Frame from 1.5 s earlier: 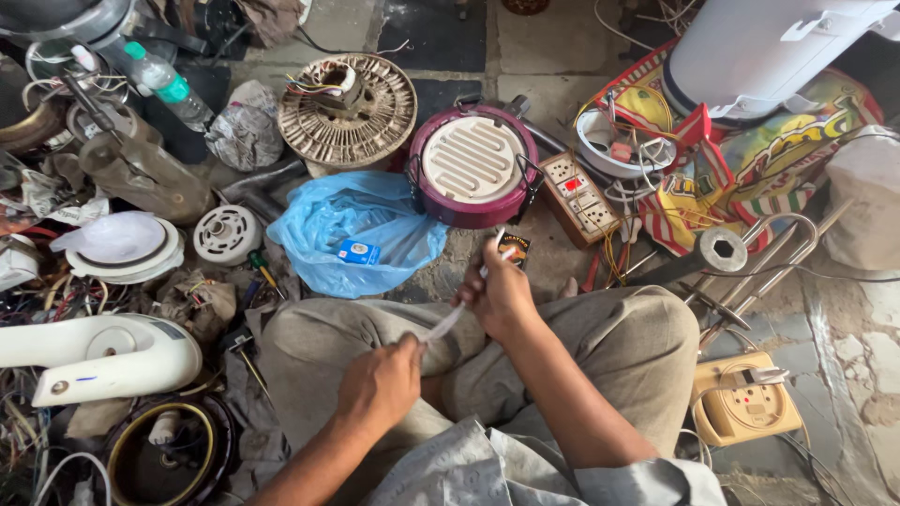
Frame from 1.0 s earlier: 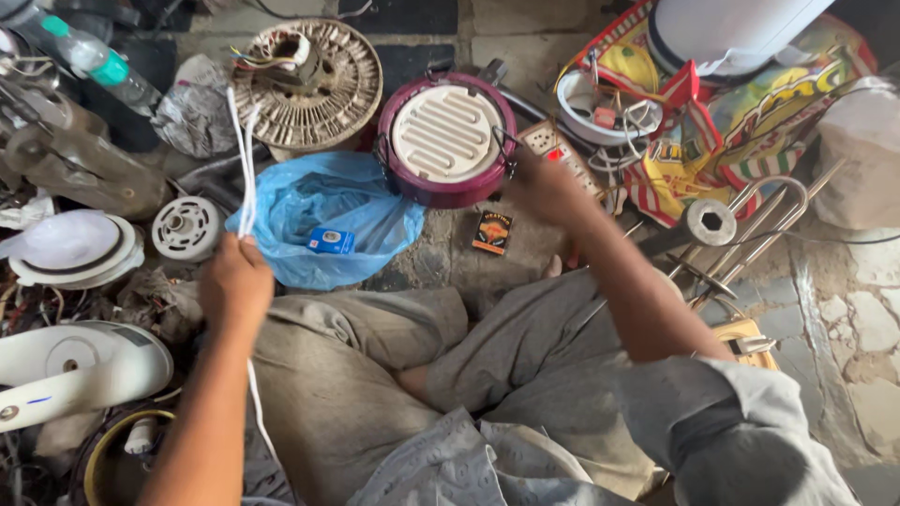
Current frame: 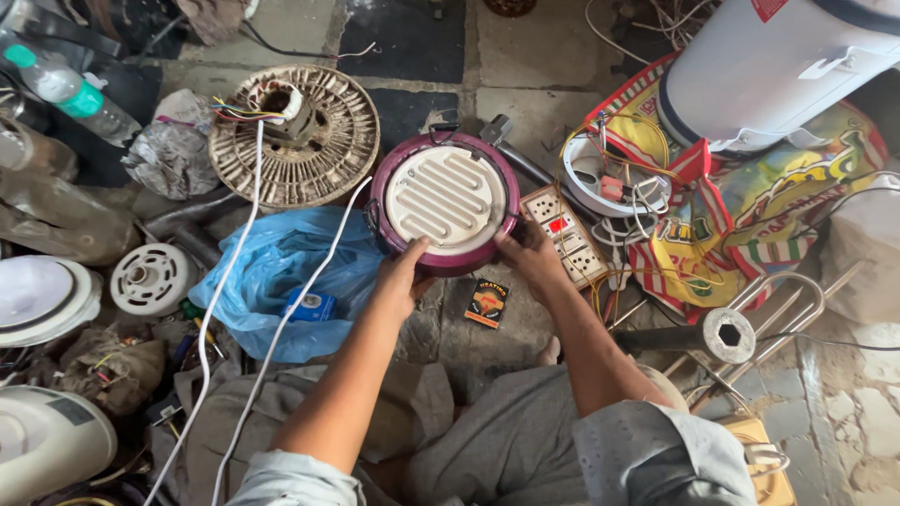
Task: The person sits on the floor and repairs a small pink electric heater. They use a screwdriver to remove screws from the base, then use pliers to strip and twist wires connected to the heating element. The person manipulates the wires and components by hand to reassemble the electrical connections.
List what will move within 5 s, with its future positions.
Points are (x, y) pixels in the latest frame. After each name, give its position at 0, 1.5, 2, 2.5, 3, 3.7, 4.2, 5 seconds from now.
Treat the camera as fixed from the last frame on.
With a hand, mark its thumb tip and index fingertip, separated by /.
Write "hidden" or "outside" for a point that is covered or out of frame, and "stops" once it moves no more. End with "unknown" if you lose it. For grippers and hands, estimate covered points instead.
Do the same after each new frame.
pink electric heater: (446, 201) (447, 238) (449, 235) (442, 241) (445, 256) (444, 239) (442, 256) (442, 256)
white electrical cable: (278, 332) (285, 295) (310, 351) stops
green-handled screwdriver: (201, 323) (201, 323) (201, 323) (201, 323) (201, 323) (201, 323) (223, 334) (312, 378)
blue plastic bag: (292, 281) (292, 281) (292, 281) (292, 281) (292, 281) (281, 356) stops
left hand: (423, 242)/(422, 244) (357, 233)/(355, 254) (388, 219)/(386, 217) (390, 240)/(388, 234) (364, 260)/(363, 264) (392, 327)/(392, 296) (216, 326)/(212, 328) (283, 425)/(301, 387)
right hand: (498, 236)/(507, 221) (517, 364)/(512, 337) (502, 390)/(496, 376) (497, 352)/(506, 322) (482, 298)/(494, 294) (496, 260)/(492, 262) (537, 306)/(540, 306) (454, 420)/(452, 324)

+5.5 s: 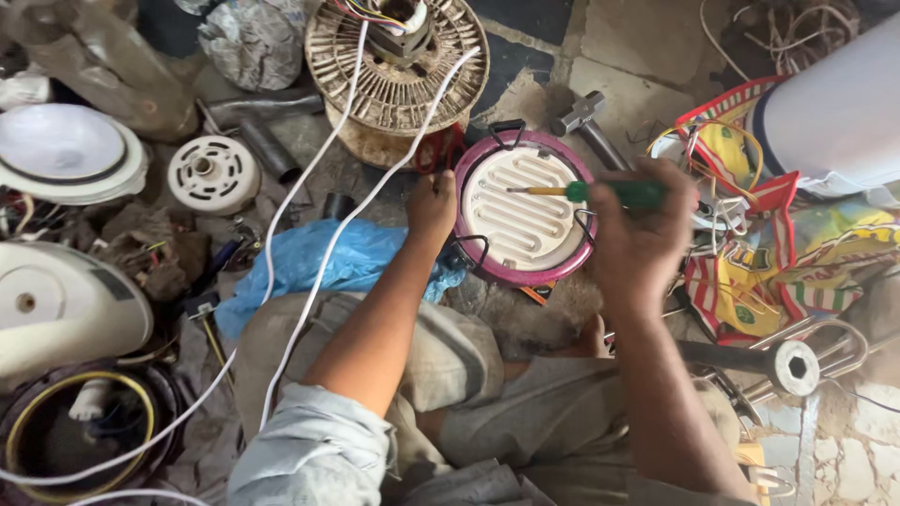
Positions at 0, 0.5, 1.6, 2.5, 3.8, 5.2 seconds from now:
pink electric heater: (522, 207) (527, 220) (536, 219) stops
green-handled screwdriver: (579, 193) (526, 168) (509, 152) (522, 161) (510, 150) (518, 152)
left hand: (447, 171)/(448, 181) (462, 169)/(481, 178) (465, 166)/(484, 175) stops
right hand: (599, 189)/(643, 167) (535, 167)/(566, 146) (515, 164)/(531, 143) (526, 163)/(561, 160) (522, 164)/(519, 143) (538, 161)/(525, 142)

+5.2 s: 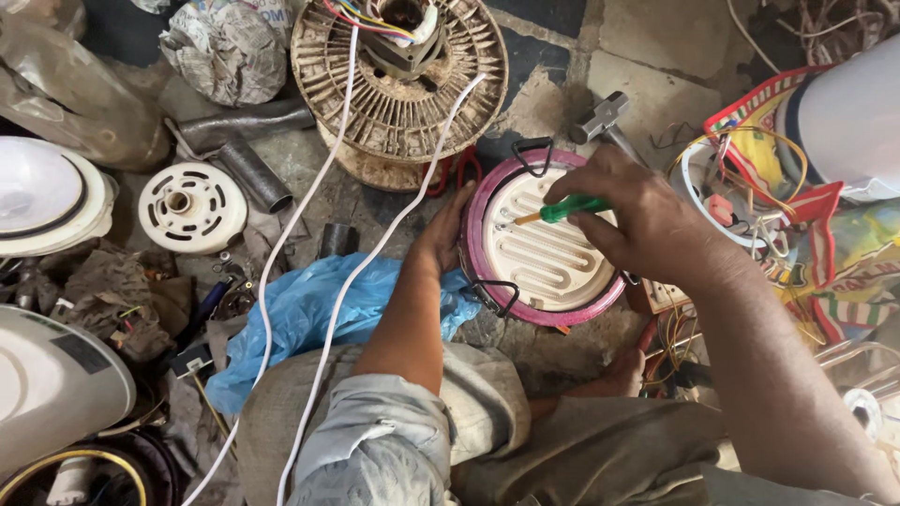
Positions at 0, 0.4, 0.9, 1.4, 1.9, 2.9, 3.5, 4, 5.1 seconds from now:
green-handled screwdriver: (551, 214) (554, 215) (544, 217) (542, 213) (545, 212) (550, 216) (550, 214) (554, 215) (502, 338)
right hand: (572, 219)/(556, 195) (564, 217)/(564, 188) (568, 226)/(557, 198) (563, 207)/(562, 188) (569, 213)/(567, 183) (577, 220)/(589, 198) (576, 221)/(590, 199) (580, 221)/(594, 200) (546, 275)/(543, 258)

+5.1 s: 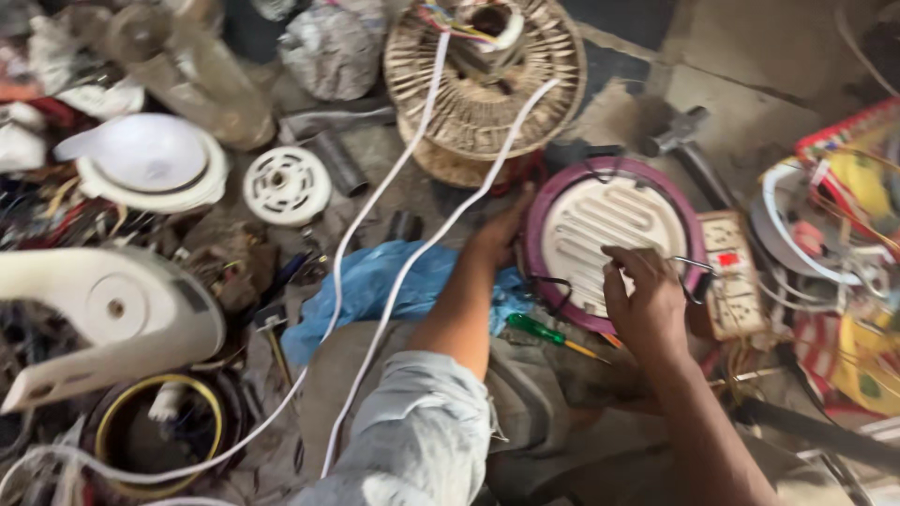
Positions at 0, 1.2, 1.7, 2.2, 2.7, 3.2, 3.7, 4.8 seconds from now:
green-handled screwdriver: (554, 337) (554, 337) (554, 337) (547, 340) (655, 359) (672, 235) (651, 227) (725, 248)
left hand: (530, 183)/(559, 207) (515, 213)/(509, 210) (526, 221)/(528, 211) (543, 212)/(530, 195) (548, 217)/(541, 199) (554, 229)/(558, 220) (563, 245)/(556, 221) (568, 240)/(573, 226)
right hand: (610, 268)/(608, 252) (713, 326)/(722, 304) (677, 335)/(687, 326) (586, 364)/(581, 348) (654, 388)/(668, 356) (685, 229)/(694, 227) (657, 225)/(666, 220) (732, 228)/(712, 233)

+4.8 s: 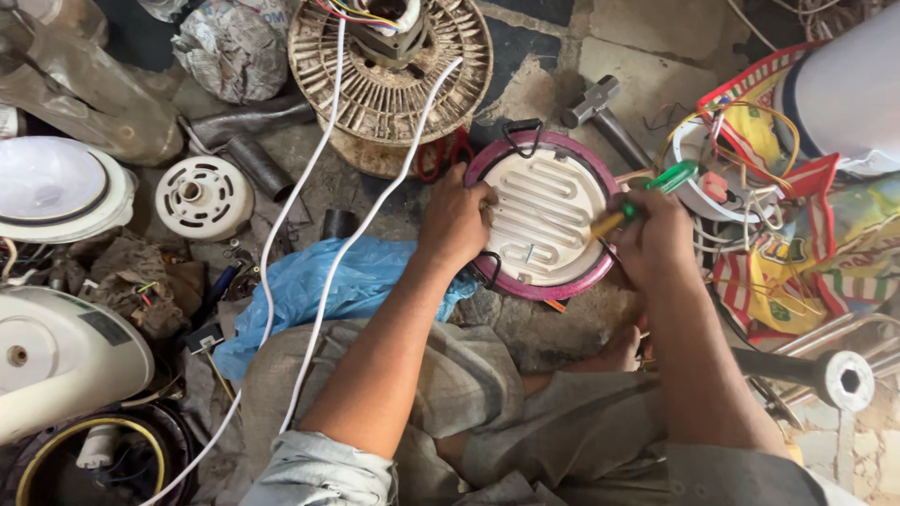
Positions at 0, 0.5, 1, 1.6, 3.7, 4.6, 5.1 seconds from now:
green-handled screwdriver: (636, 205) (554, 267) (599, 250) (551, 193) (517, 323) stops
thin heating coil wire: hidden hidden hidden hidden hidden (553, 390) (539, 376)
left hand: (488, 214)/(491, 200) (488, 215)/(487, 199) (575, 246)/(577, 234) (480, 141)/(484, 138) (564, 217)/(573, 199) (446, 167)/(451, 186) (463, 161)/(468, 166)
right hand: (637, 185)/(621, 192) (563, 270)/(549, 254) (568, 254)/(563, 256) (510, 203)/(512, 205) outside (529, 233)/(537, 205) (526, 208)/(531, 203)

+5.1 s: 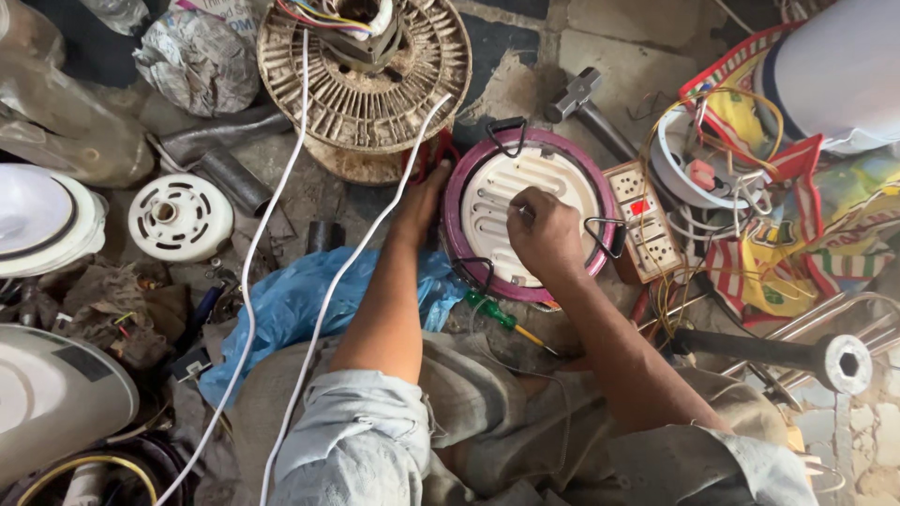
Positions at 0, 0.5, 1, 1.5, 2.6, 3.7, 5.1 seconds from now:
thin heating coil wire: (534, 374) (496, 354) (497, 352) (492, 353) (492, 347) stops
left hand: (443, 162)/(449, 166) (441, 158)/(448, 170) (445, 159)/(440, 181) (445, 165)/(447, 176) (444, 179)/(461, 184) (447, 178)/(466, 183) (450, 170)/(474, 182)
right hand: (509, 206)/(515, 201) (497, 190)/(503, 189) (494, 193)/(502, 188) (492, 193)/(496, 186) (492, 210)/(500, 204) (496, 202)/(498, 195) (495, 203)/(494, 194)

